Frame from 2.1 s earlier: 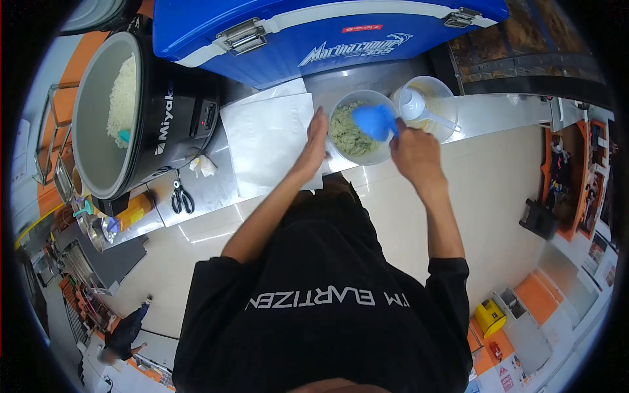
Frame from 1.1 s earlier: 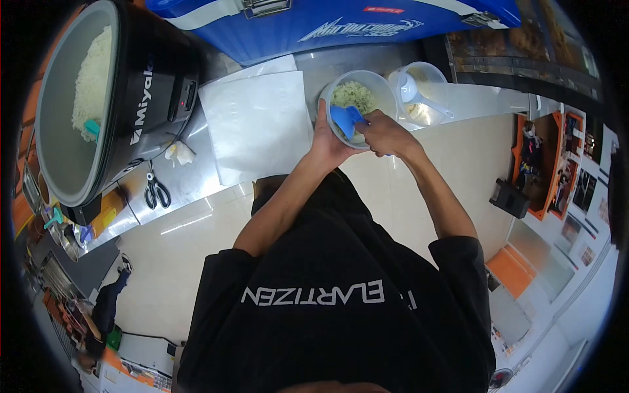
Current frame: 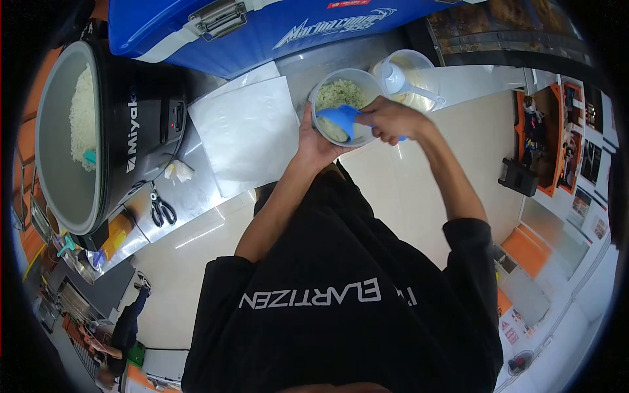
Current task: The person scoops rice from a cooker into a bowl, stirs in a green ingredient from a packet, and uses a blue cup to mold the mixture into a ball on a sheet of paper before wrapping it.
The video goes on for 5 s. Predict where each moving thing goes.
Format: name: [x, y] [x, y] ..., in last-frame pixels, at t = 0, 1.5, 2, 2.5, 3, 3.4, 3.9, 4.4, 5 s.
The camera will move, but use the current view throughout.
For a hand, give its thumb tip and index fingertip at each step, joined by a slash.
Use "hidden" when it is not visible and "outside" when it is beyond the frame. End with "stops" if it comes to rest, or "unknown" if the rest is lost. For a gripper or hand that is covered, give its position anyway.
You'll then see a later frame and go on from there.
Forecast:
blue measuring cup with handle: [341, 118] [339, 98] [355, 99] [330, 109] [348, 102] [327, 98] [331, 99] [366, 100] [385, 95]
clear plastic bowl of green rice: [347, 107] [341, 97] [340, 97] [347, 102] [343, 96] stops
molded green rice ball: hidden hidden hidden hidden hidden hidden hidden [363, 98] [384, 94]
left hand: [305, 103]/[347, 104] [295, 93]/[342, 95] [298, 93]/[334, 103] [306, 92]/[339, 104] [305, 91]/[335, 101] [303, 90]/[333, 98] [309, 88]/[338, 96] [303, 90]/[328, 99] [298, 102]/[295, 95]
right hand: [352, 122]/[359, 130] [365, 105]/[362, 117] [379, 117]/[366, 117] [343, 121]/[347, 126] [373, 118]/[365, 115] [351, 106]/[345, 109] [346, 111]/[347, 115] [386, 112]/[374, 118] [402, 121]/[389, 124]

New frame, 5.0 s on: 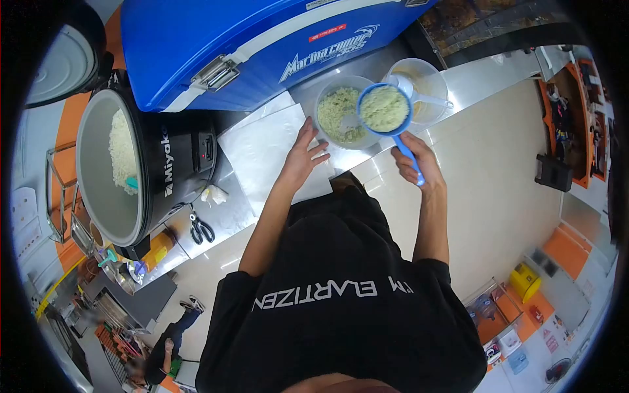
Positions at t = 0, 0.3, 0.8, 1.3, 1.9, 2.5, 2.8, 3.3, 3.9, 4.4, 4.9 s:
blue measuring cup with handle: [384, 110] [427, 111] [302, 163] [320, 180] [296, 157] [262, 165] [264, 167] [275, 151] [266, 165] [264, 167] [269, 156]
molded green rice ball: [384, 109] [427, 109] [308, 160] [327, 176] [305, 152] [291, 153] [284, 153] [273, 154] stops
left hand: [309, 128]/[310, 120] [317, 127]/[314, 119] [324, 191]/[287, 137] [296, 198]/[276, 152] [276, 186]/[245, 162] [276, 195]/[235, 168] [275, 196]/[232, 169] [273, 197]/[234, 172] stops
right hand: [404, 133]/[393, 137] [437, 137]/[425, 136] [328, 176]/[320, 187] [338, 161]/[306, 180] [305, 146]/[290, 160] [263, 180]/[257, 161] [265, 182]/[256, 163] [265, 174]/[260, 152] [260, 181]/[255, 160] [261, 183]/[255, 162] [264, 178]/[269, 148]

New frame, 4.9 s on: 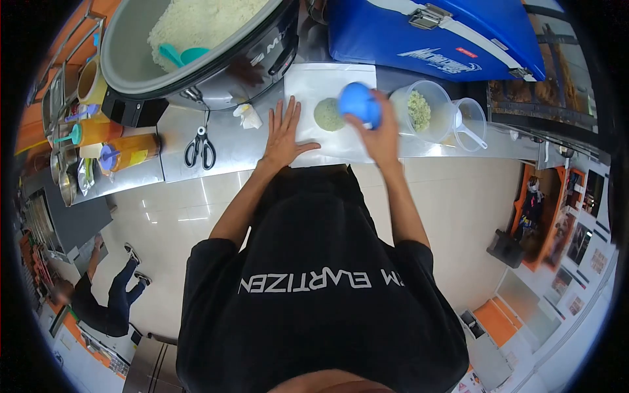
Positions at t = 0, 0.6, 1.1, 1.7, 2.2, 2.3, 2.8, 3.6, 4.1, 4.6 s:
blue measuring cup with handle: [359, 103] [414, 111] [416, 116] stops
left hand: [318, 147]/[298, 104] [312, 156]/[313, 148] [312, 151]/[314, 146] [305, 144]/[304, 129] [290, 110]/[291, 119] [293, 104]/[287, 105] [342, 112]/[314, 80] [342, 84]/[346, 74] [344, 101]/[338, 101] [348, 119]/[343, 100]
right hand: [352, 116]/[374, 94] [409, 125]/[413, 121] [416, 128]/[422, 119] [367, 131]/[370, 122] [369, 111]/[374, 105] [370, 109]/[374, 104] [359, 88]/[366, 76] [360, 81]/[365, 68] [324, 149]/[336, 120] [366, 117]/[375, 99]

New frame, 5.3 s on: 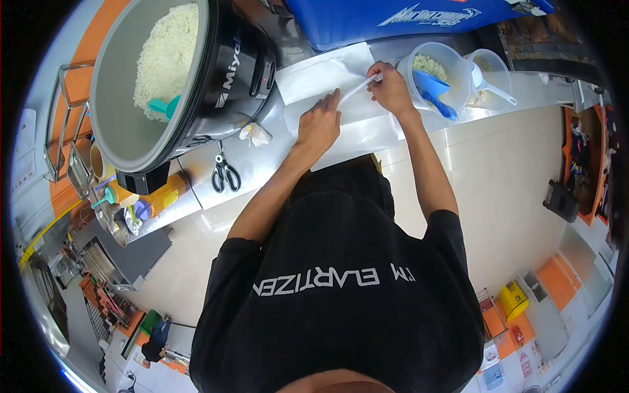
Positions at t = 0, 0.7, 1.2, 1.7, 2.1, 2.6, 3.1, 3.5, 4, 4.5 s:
left hand: [334, 115]/[335, 94] [345, 130]/[341, 102] [348, 143]/[341, 108] [343, 144]/[339, 113] [338, 144]/[336, 115] [345, 136]/[343, 111] [338, 145]/[342, 116] [342, 129]/[339, 115] [318, 110]/[317, 101] [316, 109]/[316, 105]
right hand: [373, 82]/[370, 73] [390, 99]/[388, 88] [380, 91]/[383, 69] [383, 94]/[383, 79] [359, 120]/[364, 109] [380, 101]/[393, 93] [389, 105]/[399, 94] [356, 104]/[358, 101] stops

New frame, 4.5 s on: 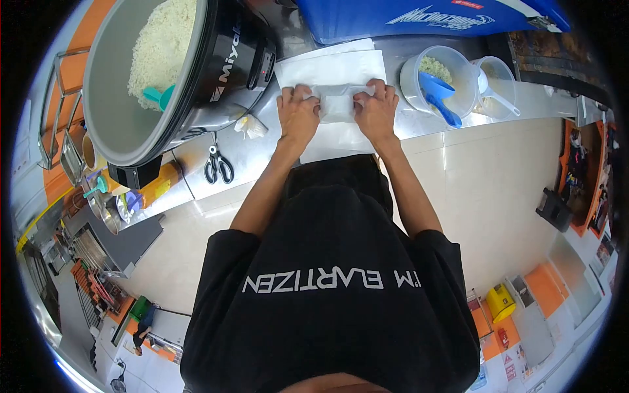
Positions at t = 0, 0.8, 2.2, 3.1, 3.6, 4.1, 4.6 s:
white wrapping paper sheet: [337, 103] [336, 105] [338, 106] [338, 117] [330, 133] [281, 162] [260, 179]
left hand: [315, 104]/[315, 101] [318, 106]/[319, 93] [312, 116]/[315, 113] [319, 121]/[332, 105] [317, 154]/[318, 137] [275, 172]/[265, 175] [244, 189]/[258, 175]
right hand: [361, 101]/[359, 98] [360, 106]/[356, 99] [367, 111]/[363, 104] [358, 109]/[349, 96] [334, 111]/[334, 112] [272, 147]/[272, 146] [251, 178]/[263, 161]

